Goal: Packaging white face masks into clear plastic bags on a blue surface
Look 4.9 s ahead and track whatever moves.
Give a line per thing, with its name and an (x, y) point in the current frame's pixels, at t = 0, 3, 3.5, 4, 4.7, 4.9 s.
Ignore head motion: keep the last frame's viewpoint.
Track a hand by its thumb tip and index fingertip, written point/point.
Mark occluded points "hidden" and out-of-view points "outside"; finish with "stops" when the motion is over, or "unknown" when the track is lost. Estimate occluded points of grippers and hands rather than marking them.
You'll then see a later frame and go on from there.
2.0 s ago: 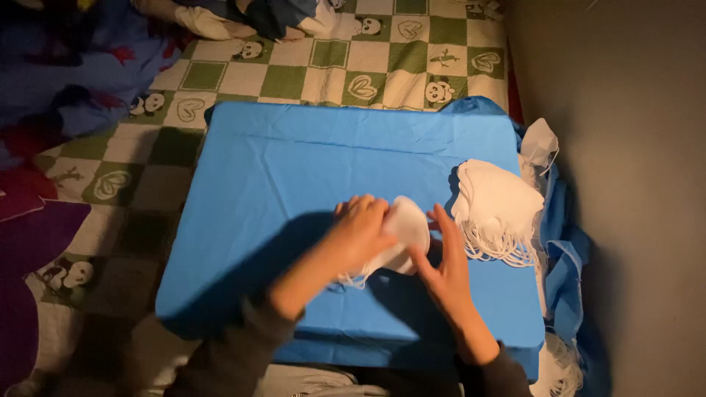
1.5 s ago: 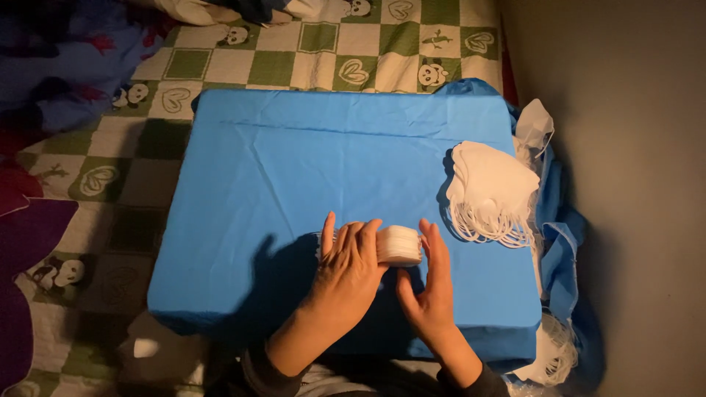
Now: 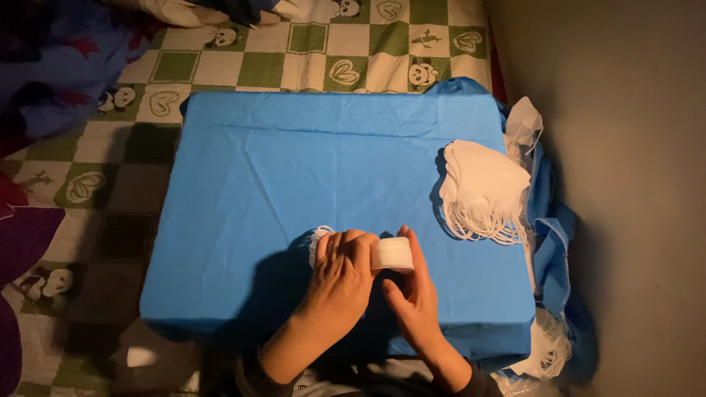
stack of white face masks: (384, 253) (390, 261) stops
clear plastic bag: hidden hidden (391, 230) (335, 174) (308, 182) (322, 184)
left hand: (377, 264)/(374, 237) (319, 282)/(317, 261) (308, 330)/(322, 226) (275, 166)/(274, 138) (311, 214)/(309, 183) (320, 227)/(333, 192)

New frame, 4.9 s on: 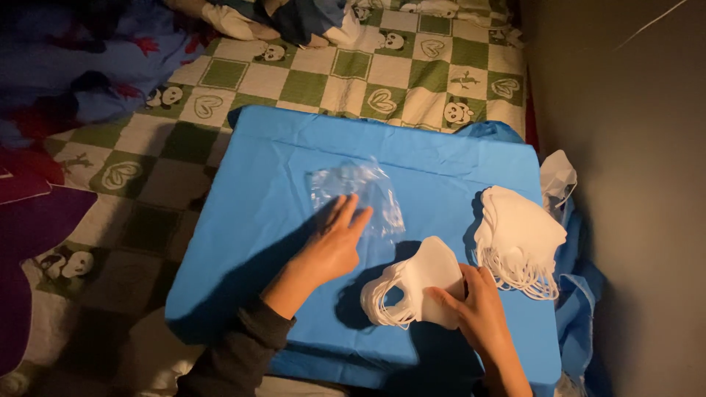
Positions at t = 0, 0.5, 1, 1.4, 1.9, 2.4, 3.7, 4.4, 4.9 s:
stack of white face masks: (422, 285) (411, 292) (378, 280) (379, 276) (380, 270) (374, 267) (387, 242) (385, 214) (372, 214)
clear plastic bag: (356, 201) (373, 202) (389, 209) (386, 209) (392, 211) (391, 213) (392, 209) (381, 212) (373, 221)
left hand: (348, 242)/(366, 210) (359, 230)/(367, 209) (371, 227)/(379, 218) (371, 224)/(383, 209) (370, 231)/(378, 207) (367, 243)/(366, 220) (361, 254)/(370, 227) (367, 262)/(369, 226) (338, 266)/(324, 223)
right hand: (430, 292)/(451, 272) (425, 299)/(438, 265) (406, 287)/(383, 268) (398, 271)/(377, 257) (400, 270)/(381, 254) (381, 315)/(385, 246) (411, 252)/(375, 225) (386, 252)/(390, 242) (393, 267)/(385, 243)

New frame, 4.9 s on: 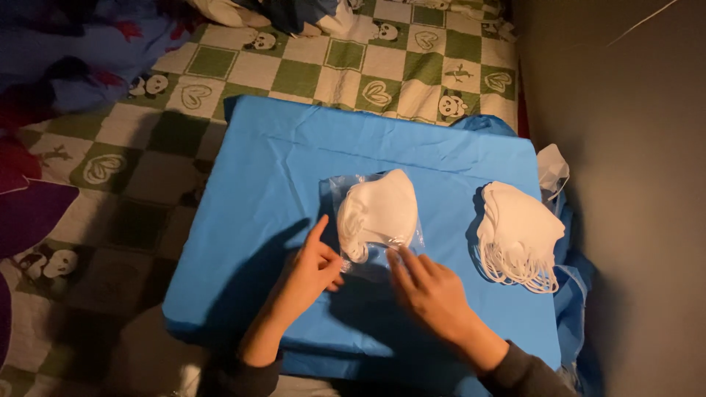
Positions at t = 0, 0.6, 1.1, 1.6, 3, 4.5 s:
stack of white face masks: (379, 212) (383, 204) (380, 209) (391, 225) (386, 225) (390, 233)
clear plastic bag: (377, 218) (374, 210) (374, 219) (385, 232) (381, 225) (384, 233)
left hand: (341, 265)/(326, 220) (358, 227)/(371, 206) (349, 246)/(365, 211) (360, 263)/(368, 224) (362, 263)/(348, 260) (367, 271)/(364, 232)
right hand: (400, 266)/(393, 241) (391, 237)/(384, 211) (376, 311)/(373, 272) (393, 324)/(390, 292) (415, 254)/(419, 254) (421, 250)/(423, 260)

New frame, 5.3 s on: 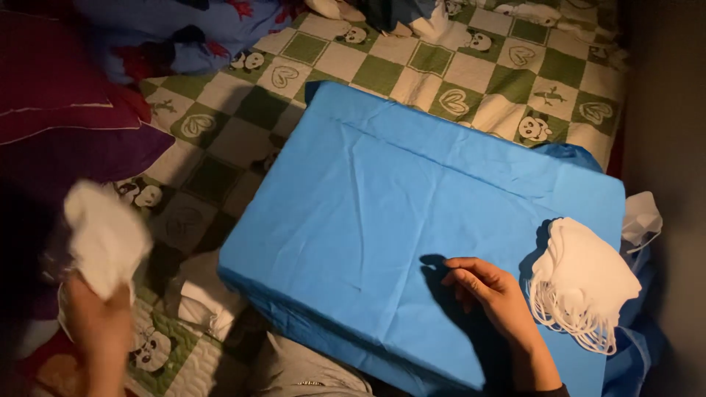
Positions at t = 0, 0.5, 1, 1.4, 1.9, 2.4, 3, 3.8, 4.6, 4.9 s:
stack of white face masks: (106, 237) (199, 302) hidden hidden hidden hidden hidden hidden hidden hidden
clear plastic bag: (104, 239) (199, 302) hidden hidden hidden hidden hidden hidden hidden hidden
white face mask: hidden hidden hidden (590, 271) (590, 271) (581, 273) (587, 281) (461, 235) (455, 234) (455, 239)
left hand: (128, 292)/(104, 266) (224, 327)/(207, 311) (216, 269)/(174, 248) (444, 243)/(459, 216) (425, 228)/(437, 218) (431, 231)/(443, 221) (430, 232)/(441, 222) (427, 238)/(432, 214) (410, 224)/(415, 208) (416, 221)/(412, 206)
right hand: (459, 274)/(447, 266) (460, 276)/(448, 268) (454, 276)/(445, 268) (525, 320)/(520, 294) (588, 286)/(631, 248) (592, 288)/(603, 246) (595, 271)/(609, 251) (491, 256)/(504, 228) (483, 255)/(484, 233) (561, 264)/(579, 241)

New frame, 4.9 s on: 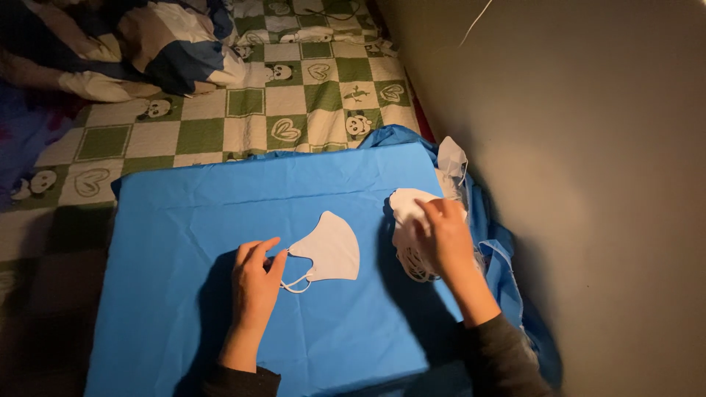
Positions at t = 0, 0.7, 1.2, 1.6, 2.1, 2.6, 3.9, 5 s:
white face mask: (417, 218) (427, 223) (388, 246) (332, 241) (322, 245) (323, 243) (331, 248) (331, 248)
left hand: (287, 253)/(278, 242) (279, 253)/(275, 242) (315, 284)/(303, 233) (304, 260)/(300, 245) (281, 251)/(279, 240) (287, 251)/(284, 235) (286, 256)/(281, 239) (246, 248)/(253, 234)
right hand: (412, 224)/(413, 201) (442, 208)/(444, 203) (416, 250)/(409, 245) (364, 249)/(362, 225) (347, 251)/(345, 226) (354, 247)/(347, 228) (432, 222)/(434, 197) (441, 218)/(442, 212)

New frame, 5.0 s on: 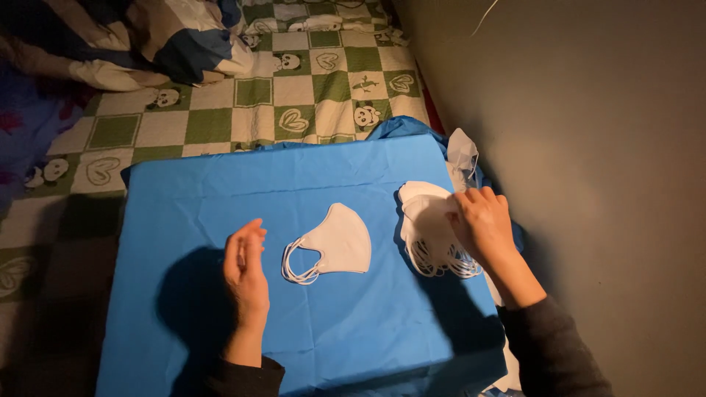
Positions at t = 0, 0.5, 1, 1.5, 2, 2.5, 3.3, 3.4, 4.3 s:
white face mask: (434, 216) (438, 222) (439, 226) (436, 229) (347, 234) (335, 237) stops
white face mask: hidden hidden hidden hidden (440, 218) (440, 218) (440, 218) (440, 218) (422, 229)
left hand: (254, 237)/(261, 223) (295, 243)/(297, 229) (291, 242)/(293, 230) (302, 248)/(302, 231) (306, 246)/(301, 227) (298, 252)/(296, 234) (292, 267)/(303, 233) (295, 263)/(299, 233) (319, 261)/(312, 226)
right hand: (451, 209)/(452, 203) (456, 210)/(450, 187) (457, 221)/(458, 213) (469, 242)/(471, 233) (378, 240)/(383, 212) (368, 242)/(358, 226) (365, 242)/(357, 238) (373, 243)/(363, 232) (449, 232)/(448, 231)

